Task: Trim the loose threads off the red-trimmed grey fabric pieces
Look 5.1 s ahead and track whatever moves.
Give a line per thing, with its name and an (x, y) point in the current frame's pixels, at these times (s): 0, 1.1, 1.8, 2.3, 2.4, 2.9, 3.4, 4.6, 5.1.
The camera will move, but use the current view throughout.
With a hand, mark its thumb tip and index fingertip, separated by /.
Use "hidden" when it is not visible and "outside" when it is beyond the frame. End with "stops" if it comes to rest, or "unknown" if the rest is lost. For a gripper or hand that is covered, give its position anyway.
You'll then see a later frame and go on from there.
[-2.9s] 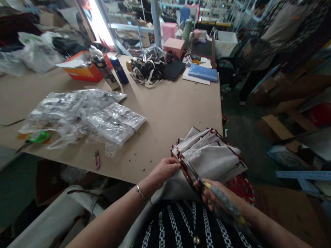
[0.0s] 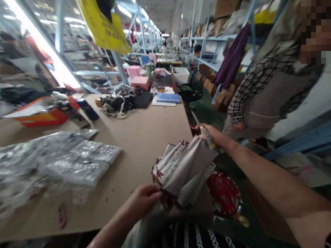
scissors with yellow cloth-wrapped handles: (203, 130) (178, 197) (180, 184) (171, 164) (183, 154) (205, 136) (188, 195) (168, 176) (175, 181)
red-trimmed grey fabric piece: hidden (154, 218) (154, 219) (158, 204) (168, 197) (190, 170) (188, 168) (183, 164) hidden
red-trimmed grey fabric piece: hidden hidden hidden hidden hidden (159, 215) (160, 211) (157, 204) (196, 166)
right hand: (200, 137)/(196, 128) (171, 204)/(170, 200) (175, 196)/(171, 181) (165, 179)/(159, 166) (175, 169)/(170, 155) (197, 139)/(201, 130) (184, 202)/(183, 205) (163, 185)/(158, 169) unknown

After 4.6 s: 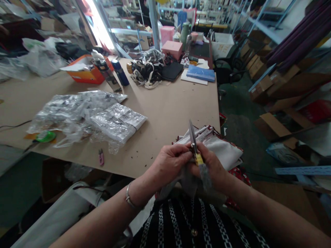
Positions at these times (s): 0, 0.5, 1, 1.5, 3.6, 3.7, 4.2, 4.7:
scissors with yellow cloth-wrapped handles: (198, 158) (203, 165) (207, 171) (211, 176) (266, 116) (250, 119) (209, 176) (203, 172)
red-trimmed grey fabric piece: (184, 182) (230, 157) (233, 167) (216, 153) hidden hidden hidden hidden
red-trimmed grey fabric piece: hidden hidden (174, 193) (178, 176) (231, 148) (222, 149) (212, 148) (212, 147)
left hand: (193, 156)/(193, 158) (173, 175)/(177, 175) (187, 173)/(188, 175) (189, 159)/(188, 161) (188, 168)/(190, 171) (189, 163)/(188, 167) (188, 157)/(188, 160) (189, 160)/(189, 162)

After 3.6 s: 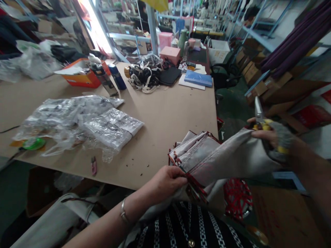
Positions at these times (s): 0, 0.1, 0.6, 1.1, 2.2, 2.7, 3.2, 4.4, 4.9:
scissors with yellow cloth-wrapped handles: (264, 126) (249, 127) (207, 188) (201, 183) (267, 132) (248, 128) (209, 187) (204, 157) (217, 154)
red-trimmed grey fabric piece: (230, 160) (221, 160) (211, 158) (211, 157) (202, 151) hidden hidden hidden hidden
red-trimmed grey fabric piece: hidden (169, 195) (170, 189) (171, 192) (217, 173) (216, 158) (216, 158) (222, 154) (222, 154)
red-trimmed grey fabric piece: hidden hidden hidden hidden hidden (176, 191) (178, 187) (189, 181) (243, 180)
left hand: (186, 181)/(188, 184) (187, 174)/(186, 179) (186, 167)/(186, 170) (187, 170)/(187, 172) (177, 194)/(176, 196) (191, 168)/(188, 173) (190, 166)/(188, 168) (188, 175)/(189, 166) (180, 192)/(181, 195)
right hand: (250, 129)/(247, 124) (239, 130)/(240, 122) (202, 194)/(197, 189) (196, 187)/(190, 183) (225, 145)/(226, 123) (236, 130)/(241, 120) (204, 191)/(199, 188) (195, 168)/(191, 152) unknown

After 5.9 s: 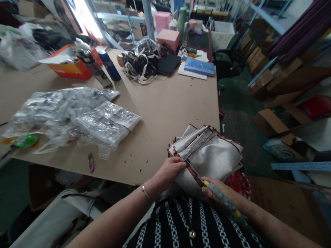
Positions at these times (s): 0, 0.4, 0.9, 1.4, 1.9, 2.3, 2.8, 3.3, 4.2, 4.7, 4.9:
scissors with yellow cloth-wrapped handles: (214, 166) (200, 179) (208, 171) (221, 157) (221, 165) (220, 170) (209, 183) (202, 177) (218, 155) (237, 144) (243, 141)
red-trimmed grey fabric piece: (215, 158) (215, 157) (219, 153) (219, 153) (219, 153) hidden hidden hidden hidden hidden hidden
red-trimmed grey fabric piece: (184, 183) (184, 184) (183, 185) (196, 188) (245, 175) (222, 153) (218, 155) (218, 154) (233, 150) (233, 150) hidden
red-trimmed grey fabric piece: hidden hidden hidden hidden hidden (183, 183) (181, 184) (182, 184) (189, 182) (230, 168) (216, 158)
left hand: (188, 164)/(187, 166) (188, 165)/(187, 168) (189, 167)/(187, 170) (159, 193)/(162, 198) (181, 187)/(182, 193) (191, 164)/(190, 166) (189, 165)/(189, 167) (190, 166)/(191, 168) (168, 191)/(168, 196) (185, 178)/(184, 183) (189, 162)/(187, 166)

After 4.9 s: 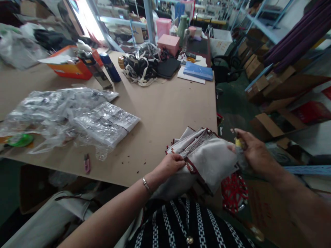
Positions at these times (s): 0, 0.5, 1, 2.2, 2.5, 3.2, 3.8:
scissors with yellow cloth-wrapped handles: (238, 143) (207, 181) (199, 177) (315, 130) (263, 155) (203, 183) (200, 181)
red-trimmed grey fabric piece: (213, 161) (215, 155) (215, 155) (212, 151) hidden hidden hidden
red-trimmed grey fabric piece: (176, 185) (175, 183) (176, 185) (257, 172) (216, 161) (217, 158) (218, 157)
left hand: (186, 164)/(184, 168) (186, 163)/(185, 166) (187, 166)/(186, 169) (172, 189)/(175, 194) (189, 167)/(187, 171) (188, 166)/(187, 168) (186, 167)/(186, 169)
right hand: (228, 145)/(231, 133) (201, 187)/(199, 187) (192, 182)/(189, 178) (285, 145)/(279, 129) unknown

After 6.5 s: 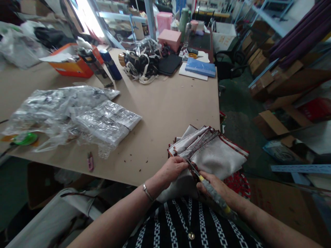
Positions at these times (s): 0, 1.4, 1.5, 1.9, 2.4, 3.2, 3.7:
scissors with yellow cloth-wrapped handles: (202, 179) (294, 129) (305, 123) (218, 170) (209, 185) (199, 178) (195, 161)
red-trimmed grey fabric piece: hidden (242, 183) (236, 183) (221, 160) (219, 160) (218, 159) (225, 159)
red-trimmed grey fabric piece: hidden hidden (177, 204) (186, 182) (183, 182) (183, 183) (183, 186)

